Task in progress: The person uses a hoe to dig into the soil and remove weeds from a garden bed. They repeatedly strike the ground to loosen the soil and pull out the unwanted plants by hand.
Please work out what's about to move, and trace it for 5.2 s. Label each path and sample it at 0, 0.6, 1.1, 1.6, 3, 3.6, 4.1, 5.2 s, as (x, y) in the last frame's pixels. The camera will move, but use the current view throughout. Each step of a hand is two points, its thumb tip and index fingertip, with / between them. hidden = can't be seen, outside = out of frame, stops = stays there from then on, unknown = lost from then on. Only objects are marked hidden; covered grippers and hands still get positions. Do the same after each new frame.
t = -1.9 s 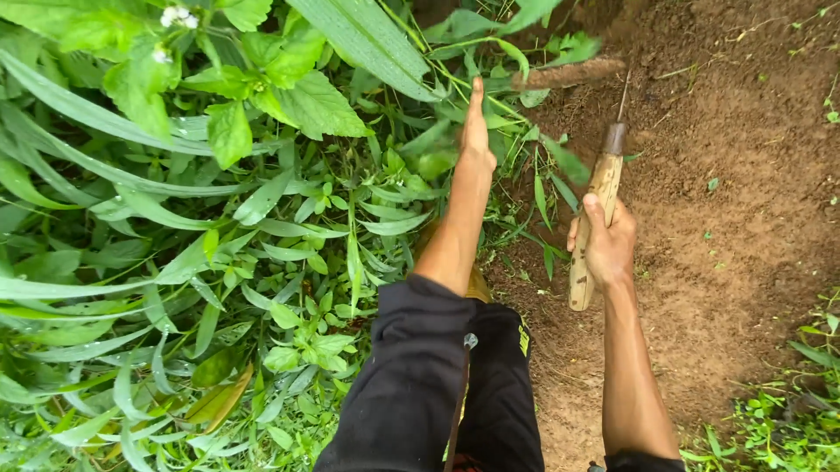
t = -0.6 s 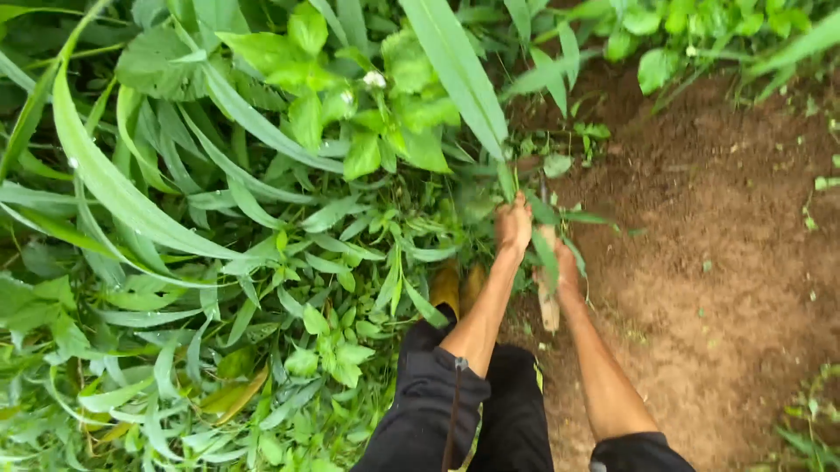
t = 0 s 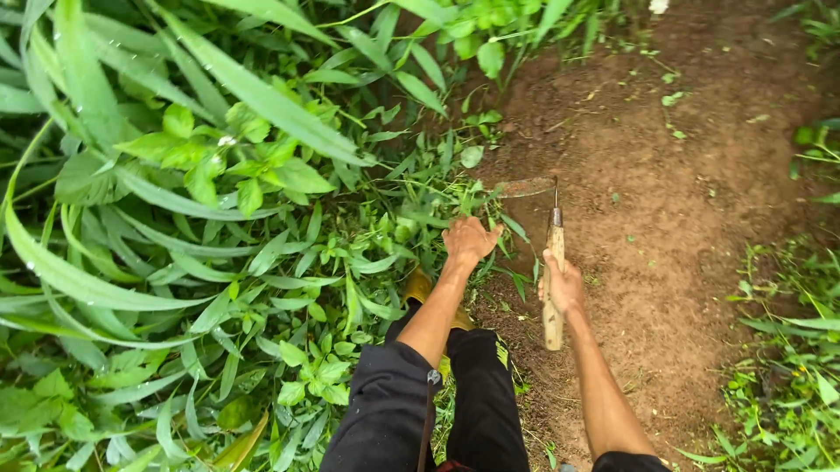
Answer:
hand hoe with wooden handle: (556, 239) (627, 170) (498, 221) (546, 144) (527, 155) (506, 178) (484, 193) (532, 143)
leafy green weed clump: hidden (365, 130) (365, 130) (365, 130) (365, 130) (365, 130) (340, 132) (367, 138)
left hand: (505, 226)/(477, 226) (515, 213)/(509, 198) (474, 144)/(475, 130) (473, 124)/(478, 115) (454, 120)/(455, 104) (449, 118)/(438, 111) (378, 148)/(365, 144) (423, 146)/(419, 142)
right hand: (550, 253)/(545, 273) (620, 195)/(594, 218) (490, 237)/(477, 245) (531, 162)/(512, 173) (514, 178)/(500, 189) (493, 201)/(483, 208) (471, 213)/(462, 222) (506, 172)/(490, 177)

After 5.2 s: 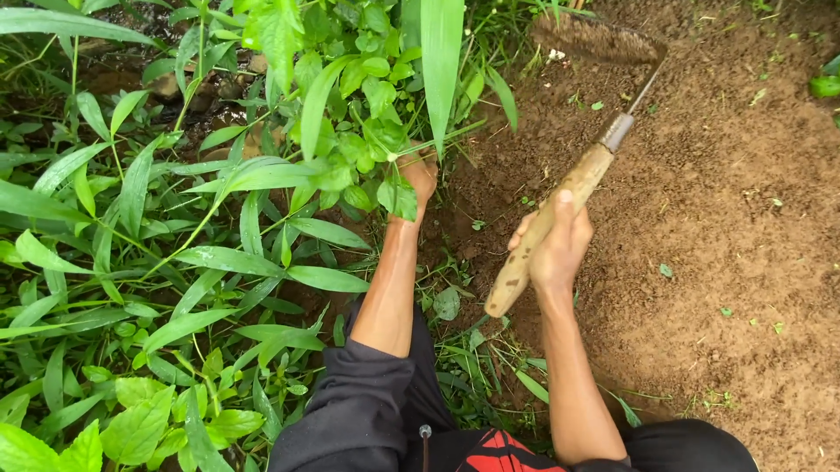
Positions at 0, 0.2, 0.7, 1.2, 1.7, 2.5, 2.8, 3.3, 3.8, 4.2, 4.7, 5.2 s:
hand hoe with wooden handle: (597, 157) (495, 191) (528, 191) (494, 222) (452, 241) (465, 236) (447, 225) (536, 205) (472, 181) (500, 195) (606, 151) (602, 158)
leafy green weed clump: (370, 155) (369, 149) (375, 155) (354, 151) (326, 123) (346, 140) (338, 129) (359, 141) (336, 137) (340, 158) stops
left hand: (435, 160)/(430, 156) (439, 160)/(430, 145) (405, 151)/(416, 150) (392, 158)/(401, 165) (400, 160)/(381, 143) (354, 183)/(386, 157) (361, 191)/(400, 154) (377, 192)/(416, 174) (434, 151)/(417, 144) (439, 124)/(436, 109) (435, 131)/(427, 118) (411, 129)/(410, 120)
right hand: (561, 197)/(538, 204) (491, 217)/(482, 226) (501, 229)/(489, 235) (475, 249)/(467, 252) (439, 264)/(439, 275) (453, 263)/(454, 266) (438, 253)/(445, 263) (516, 241)/(500, 243) (459, 210)/(453, 225) (490, 223)/(485, 231) (582, 186)/(571, 197) (581, 191)/(572, 196)

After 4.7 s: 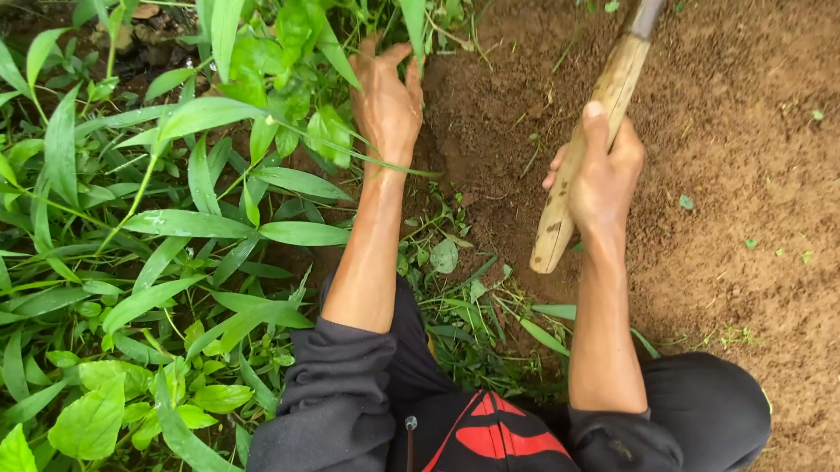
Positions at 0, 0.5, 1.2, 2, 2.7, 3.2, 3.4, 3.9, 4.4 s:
hand hoe with wooden handle: (625, 63) (618, 75) (500, 93) (525, 56) outside (475, 121) (466, 163) (539, 94) (491, 182)
leafy green weed clump: (299, 92) (299, 92) (299, 92) (293, 75) (284, 81) (300, 73) stops
left hand: (416, 60)/(404, 43) (387, 60)/(385, 48) (393, 64)/(397, 48) (399, 96)/(404, 81) (375, 91)/(378, 81) (371, 66)/(360, 46) (375, 61)/(359, 35) (409, 70)/(395, 54) (399, 72)/(386, 63)
right hand: (594, 112)/(580, 128) (593, 118)/(581, 127) (484, 127)/(475, 136) (506, 94)/(497, 107) (532, 60)/(512, 68) (454, 158)/(455, 160) (450, 195)/(445, 196) (518, 139)/(502, 142) (480, 210)/(464, 217)

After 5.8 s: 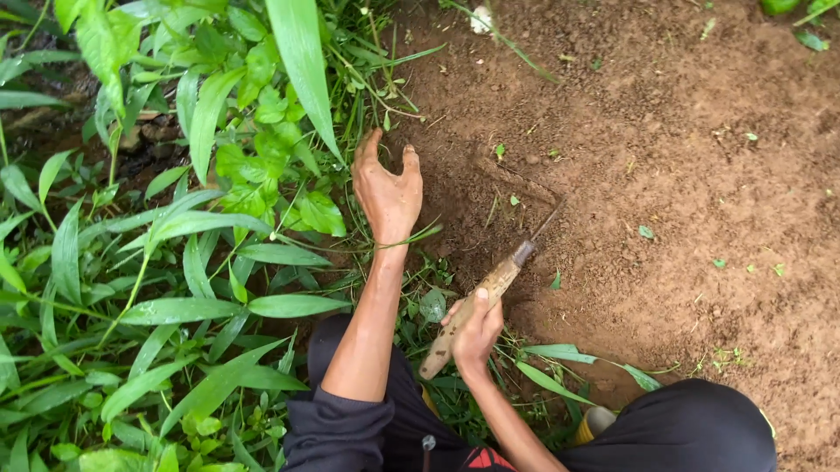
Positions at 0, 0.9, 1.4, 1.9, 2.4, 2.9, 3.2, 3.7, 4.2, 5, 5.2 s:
hand hoe with wooden handle: (507, 270) (464, 147) (422, 202) (395, 188) (384, 185) (391, 178) (428, 178) (395, 185) (402, 209) (411, 200) (396, 249)
leafy green weed clump: (276, 177) (276, 177) (266, 176) (266, 167) (260, 166) (266, 163) (295, 180) (284, 207) (292, 192) (293, 202) (299, 204)
left hand: (406, 145)/(379, 126) (360, 152)/(332, 131) (353, 182)/(350, 166) (333, 180)/(336, 166) (349, 170)/(339, 162) (324, 150)/(328, 141) (374, 159)/(365, 165) (347, 177)/(355, 173) (361, 171)/(363, 166) (352, 182)/(352, 175) (361, 178)/(360, 172)
right hand: (486, 289)/(468, 289) (450, 193)/(439, 201) (414, 239)/(417, 243) (394, 223)/(399, 233) (388, 230)/(394, 235) (393, 214)/(399, 227) (422, 218)/(423, 228) (390, 229)/(404, 229) (402, 236)/(414, 236) (399, 251)/(413, 246) (399, 276)/(414, 276)

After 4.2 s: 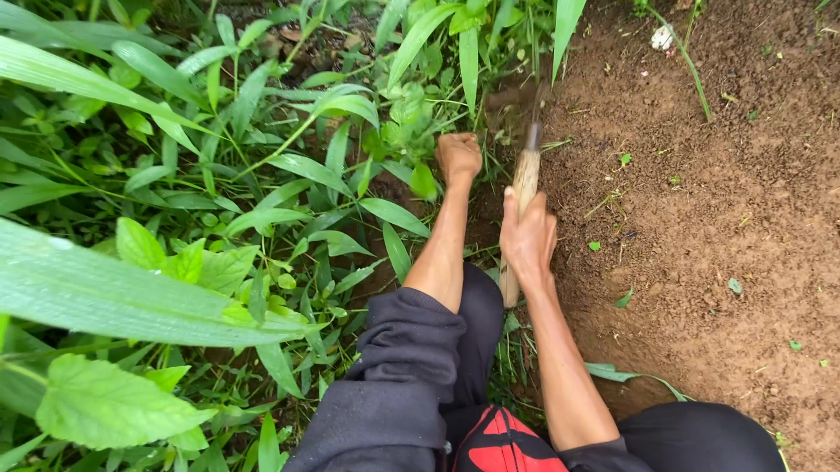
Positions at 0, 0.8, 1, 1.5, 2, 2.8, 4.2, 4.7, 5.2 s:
hand hoe with wooden handle: (528, 168) (552, 154) (505, 201) (515, 169) (512, 166) (508, 179) (526, 268) (640, 293) (536, 301)
leafy green weed clump: (412, 134) (418, 137) (420, 142) (415, 155) (402, 169) (408, 153) (420, 151) stops
left hand: (473, 143)/(476, 140) (469, 144)/(469, 140) (475, 146)/(475, 141) (478, 155)/(480, 154) (459, 190)/(455, 186) (479, 187)/(475, 194) (500, 179)/(487, 183) (590, 132)/(585, 120) (588, 147)/(588, 129)
right hand: (519, 190)/(524, 197) (522, 194)/(528, 199) (498, 224)/(506, 234) (501, 192)/(506, 203) (495, 196)/(498, 204) (497, 204)/(511, 210) (516, 288)/(510, 293) (605, 307)/(598, 296) (520, 314)/(516, 312)

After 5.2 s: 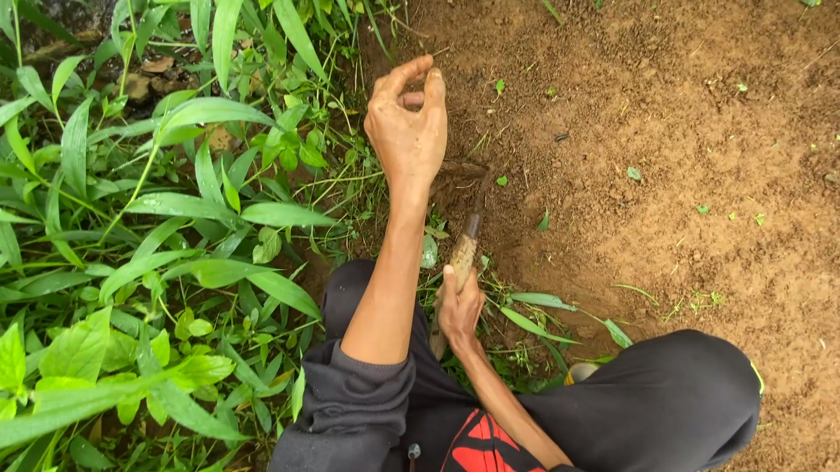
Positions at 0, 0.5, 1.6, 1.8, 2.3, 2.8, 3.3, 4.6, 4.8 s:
hand hoe with wooden handle: (465, 249) (510, 216) (532, 234) (608, 212) (554, 200) (497, 226) (491, 220) (483, 232) (472, 237)
left hand: (434, 76)/(430, 58) (452, 117)/(453, 127) (386, 124)/(398, 132) (415, 111)/(397, 117) (354, 87)/(342, 76) (378, 107)/(384, 92) (429, 128)/(421, 117) (431, 137)/(433, 129) (424, 115)/(423, 104)
right hand: (452, 267)/(451, 266) (494, 237)/(484, 243) (519, 261)/(502, 257) (574, 228)/(552, 220) (524, 224)/(506, 224) (477, 244)/(468, 246) (471, 243)/(465, 250) (464, 253)/(464, 252) (453, 259)/(452, 258)

